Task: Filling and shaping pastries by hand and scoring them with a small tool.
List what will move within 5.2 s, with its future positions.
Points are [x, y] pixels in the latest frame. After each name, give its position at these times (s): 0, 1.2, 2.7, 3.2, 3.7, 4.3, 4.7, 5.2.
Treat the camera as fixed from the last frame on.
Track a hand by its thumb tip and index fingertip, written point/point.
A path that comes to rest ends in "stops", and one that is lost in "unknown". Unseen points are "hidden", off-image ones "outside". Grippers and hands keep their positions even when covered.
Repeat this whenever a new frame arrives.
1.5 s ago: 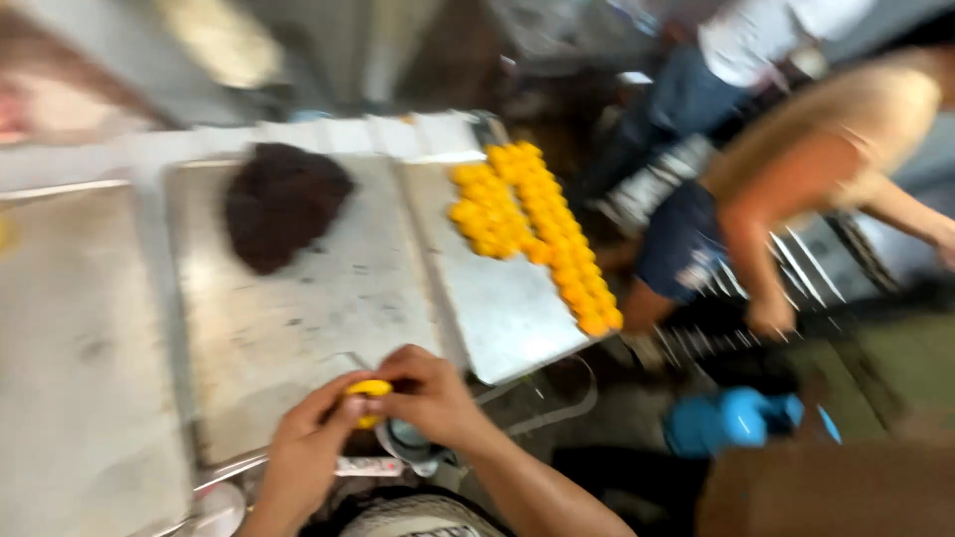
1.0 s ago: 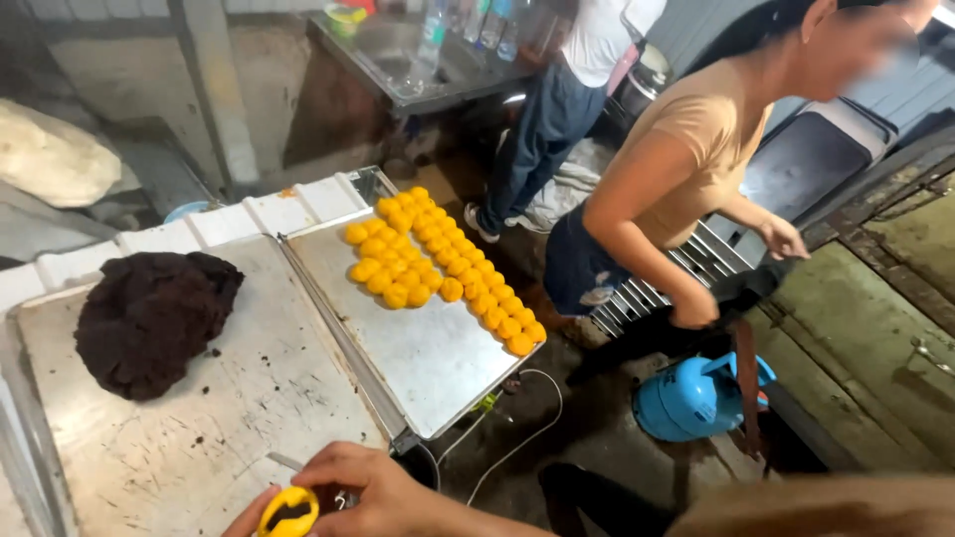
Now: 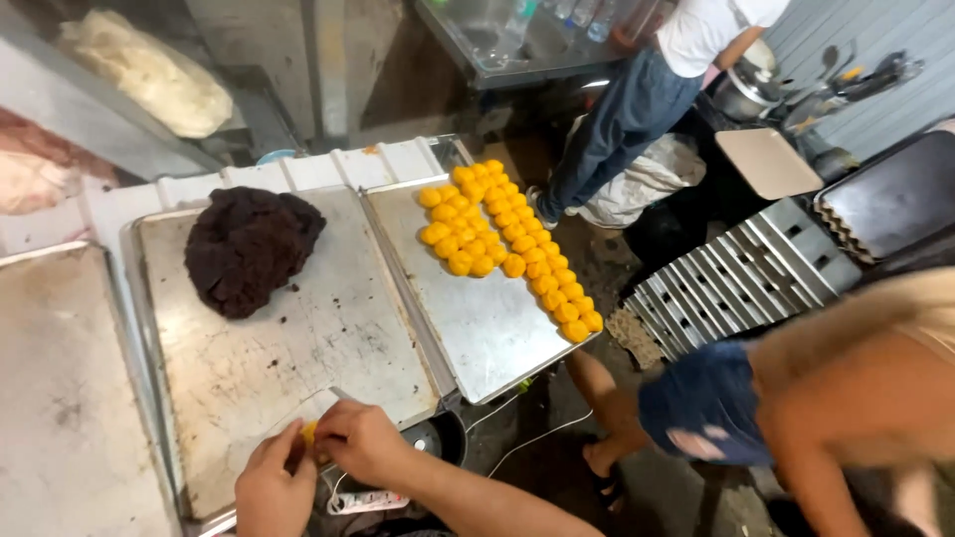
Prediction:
yellow filled pastry: [309, 433] [307, 427] [292, 421] [301, 413] [326, 408] [354, 416] [352, 414] [350, 431]
small metal scoring blade: [340, 394] [340, 394] [381, 405] [368, 399] [352, 392] [358, 408] [363, 421] [381, 434]
left hand: [309, 458]/[299, 425] [314, 439]/[303, 421] [297, 418]/[271, 401] [309, 410]/[295, 396] [336, 408]/[306, 381] [367, 423]/[353, 387] [358, 410]/[348, 391] [367, 430]/[356, 406]
right hand: [325, 446]/[319, 443] [353, 443]/[356, 399] [407, 416]/[401, 410] [405, 429]/[403, 425] [370, 402]/[366, 390] [373, 402]/[364, 403] [380, 415]/[371, 412] [398, 428]/[391, 425]

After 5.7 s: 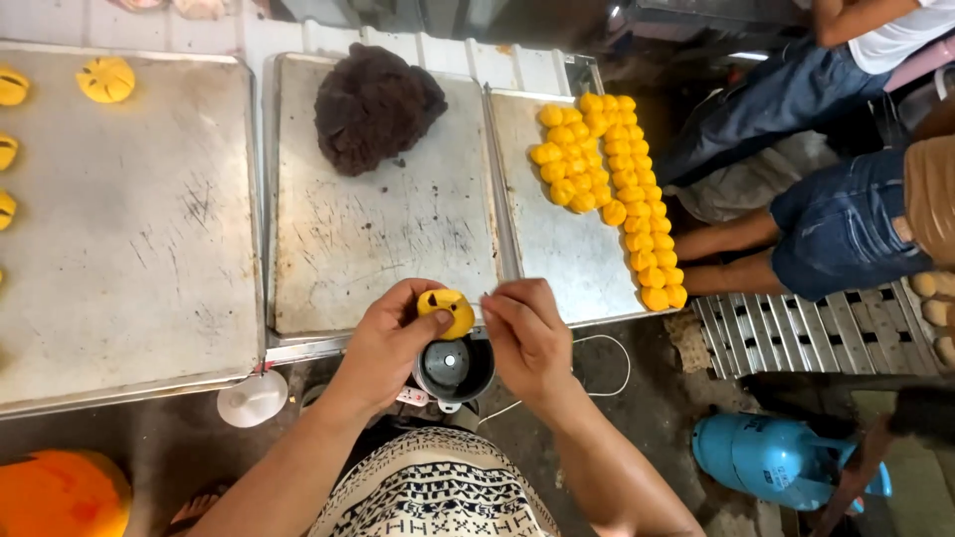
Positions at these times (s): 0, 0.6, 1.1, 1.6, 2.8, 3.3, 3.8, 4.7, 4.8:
yellow filled pastry: [445, 313] [454, 315] [450, 313] [226, 251] [103, 135] stops
yellow filled pastry: hidden hidden hidden hidden hidden hidden hidden [478, 276] [428, 291]
yellow scored pastry: [106, 79] [106, 79] [106, 79] [106, 79] [141, 82] [112, 82] stops
small metal scoring blade: [476, 304] [465, 301] [473, 309] [500, 326] [462, 343] [460, 297] [431, 297] stops
left hand: [452, 319]/[446, 293] [461, 327]/[456, 295] [462, 327]/[450, 288] [227, 266]/[217, 229] [134, 84]/[137, 98] [222, 111]/[204, 72] [522, 198]/[526, 168] [481, 275]/[484, 269] [429, 280]/[435, 268]
right hand: [485, 308]/[481, 302] [484, 304]/[478, 299] [481, 311]/[475, 307] [508, 352]/[510, 341] [467, 360]/[468, 352] [468, 318]/[469, 305] [483, 319]/[485, 308] [477, 306]/[470, 278] [436, 304]/[433, 292]

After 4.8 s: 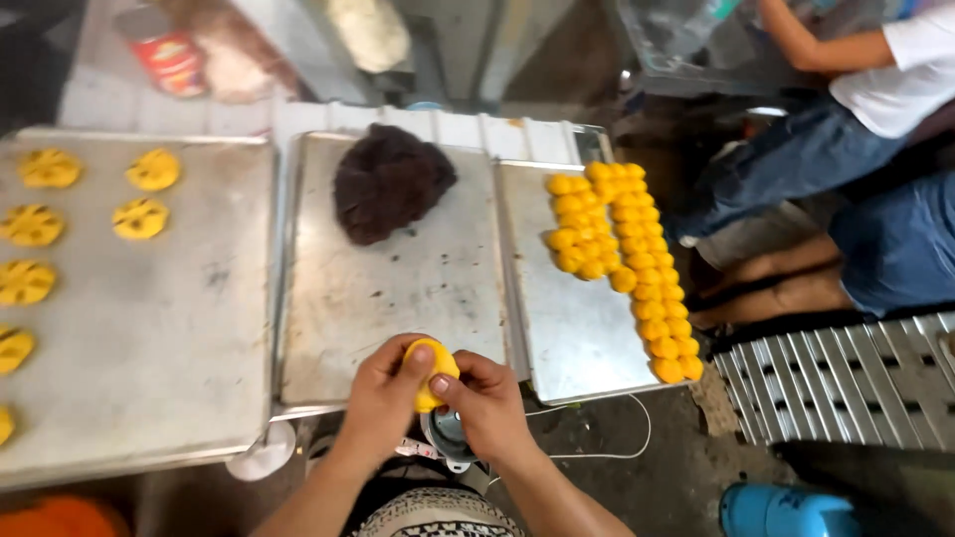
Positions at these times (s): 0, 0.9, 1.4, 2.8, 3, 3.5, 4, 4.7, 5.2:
yellow filled pastry: [430, 373] [318, 391] [325, 382] [416, 356] [406, 349] [395, 406] [378, 367] [378, 356] [384, 362]
small piece of dark filling: hidden hidden [438, 199] [415, 354] [407, 349] hidden hidden hidden hidden
left hand: [431, 362]/[438, 347] [319, 395]/[323, 381] [323, 382]/[325, 367] [408, 376]/[413, 330] [391, 387]/[396, 312] [383, 429]/[393, 394] [371, 376]/[374, 364] [377, 375]/[378, 365] [379, 371]/[376, 355]
right hand: [437, 386]/[435, 373] [411, 189]/[425, 171] [444, 196]/[445, 184] [421, 353]/[435, 335] [424, 383]/[431, 324] [419, 431]/[413, 385] [392, 382]/[387, 361] [388, 377]/[390, 325] [387, 371]/[383, 358]

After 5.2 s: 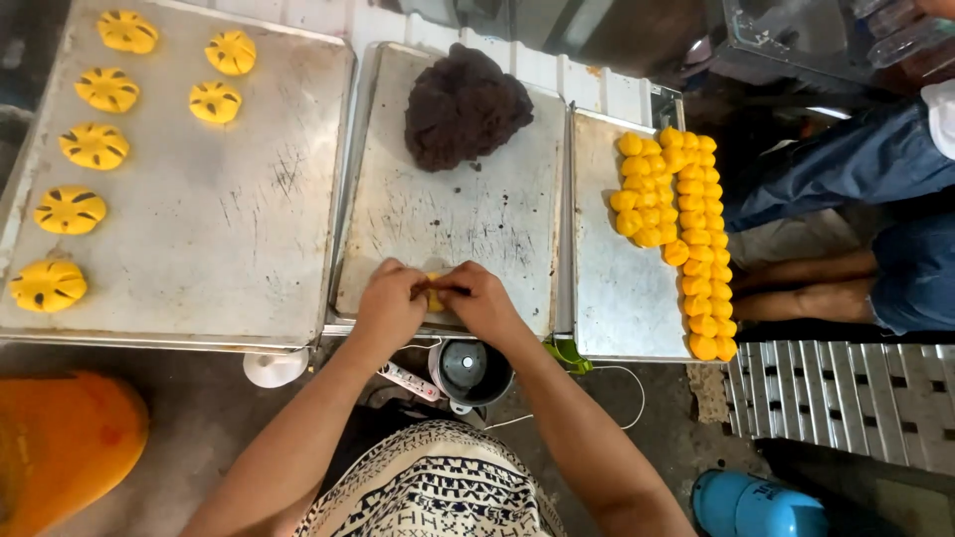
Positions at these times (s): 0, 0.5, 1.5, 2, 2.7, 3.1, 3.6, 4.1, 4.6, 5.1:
yellow filled pastry: [434, 291] [434, 292] [435, 299] [407, 276] [432, 271] [446, 266] [464, 272] [492, 291] [514, 298] [515, 305]
small metal scoring blade: hidden hidden hidden hidden [496, 312] [512, 317] [545, 284] [508, 285] [540, 309] [560, 319]
left hand: [427, 300]/[425, 284] [432, 320]/[433, 292] [434, 313]/[430, 289] [414, 278]/[403, 251] [438, 275]/[417, 249] [451, 267]/[436, 239] [469, 276]/[456, 246] [498, 295]/[489, 260] [522, 300]/[516, 260] [514, 314]/[513, 283]
right hand: [437, 300]/[434, 287] [482, 338]/[506, 293] [461, 336]/[460, 321] [463, 333]/[462, 329] [497, 330]/[499, 316] [524, 336]/[520, 325] [545, 309]/[551, 299] [526, 300]/[525, 293] [554, 312]/[547, 309] [578, 321]/[573, 320]

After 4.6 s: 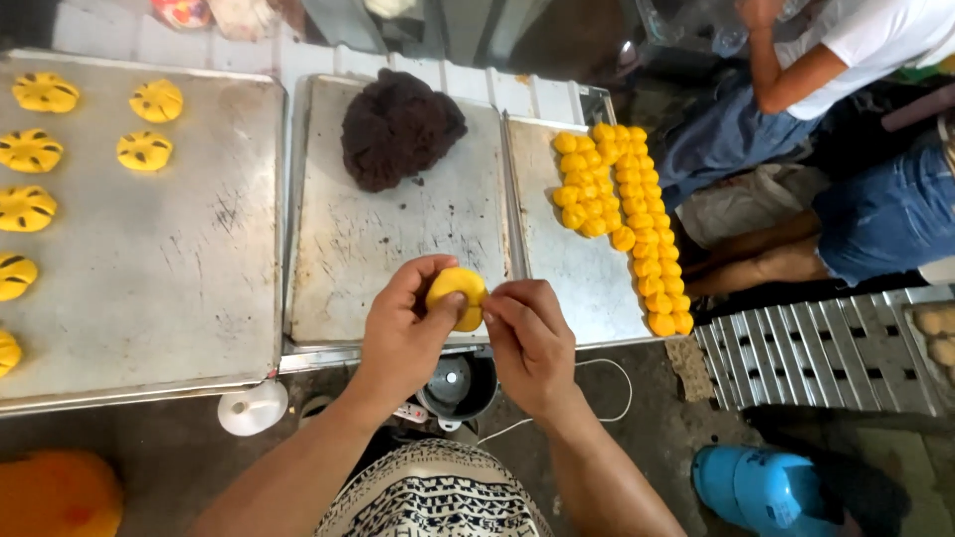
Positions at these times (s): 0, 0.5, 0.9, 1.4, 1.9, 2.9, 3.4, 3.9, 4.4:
yellow filled pastry: [457, 298] [458, 306] [464, 329] [468, 328] [473, 327] [474, 357] [470, 357] [469, 353] [476, 368]
small metal scoring blade: [477, 304] [496, 311] [484, 322] [487, 334] [515, 342] [476, 357] [492, 366] [517, 363] [483, 360]
left hand: [464, 299]/[454, 263] [457, 314]/[453, 285] [471, 342]/[456, 284] [471, 338]/[469, 306] [474, 338]/[475, 314] [491, 368]/[486, 323] [467, 366]/[467, 335] [470, 356]/[471, 331] [482, 381]/[480, 325]
right hand: [489, 305]/[482, 303] [510, 310]/[505, 310] [501, 317]/[494, 315] [507, 330]/[502, 330] [530, 350]/[530, 341] [505, 353]/[499, 350] [511, 373]/[510, 364] [530, 374]/[530, 364] [510, 367]/[508, 359]

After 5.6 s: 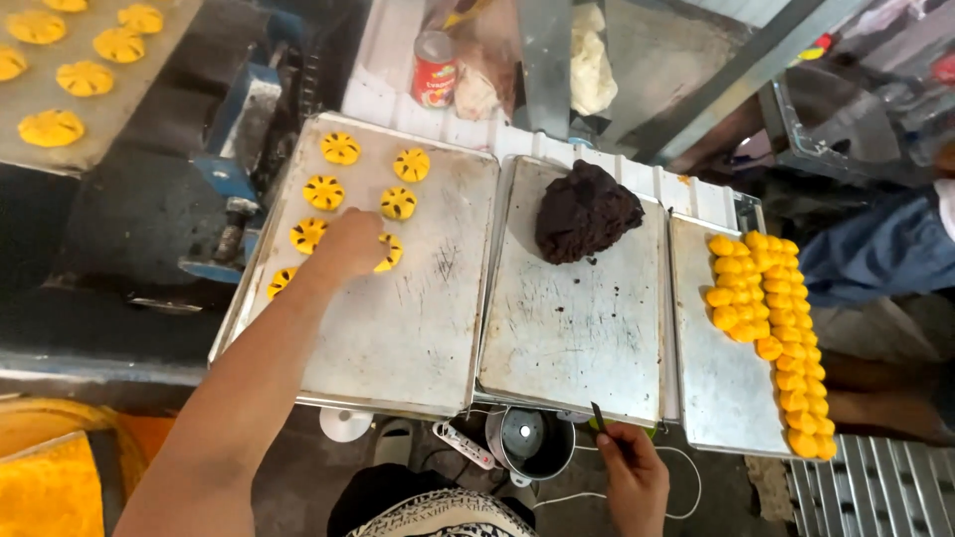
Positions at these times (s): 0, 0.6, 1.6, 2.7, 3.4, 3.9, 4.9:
small metal scoring blade: [598, 418] [606, 414] [606, 410] [586, 406] [585, 408] [609, 391] [606, 388]
left hand: [380, 246]/[372, 239] [407, 201]/[400, 193] [418, 157]/[409, 160] [367, 248]/[368, 241] [388, 255]/[379, 249] [436, 356]/[442, 330] [580, 459]/[585, 435]
right hand: [604, 442]/[603, 431] [611, 438]/[612, 429] [612, 434]/[613, 424] [593, 426]/[594, 418] [594, 432]/[594, 420] [620, 416]/[622, 406] [783, 437]/[815, 443]

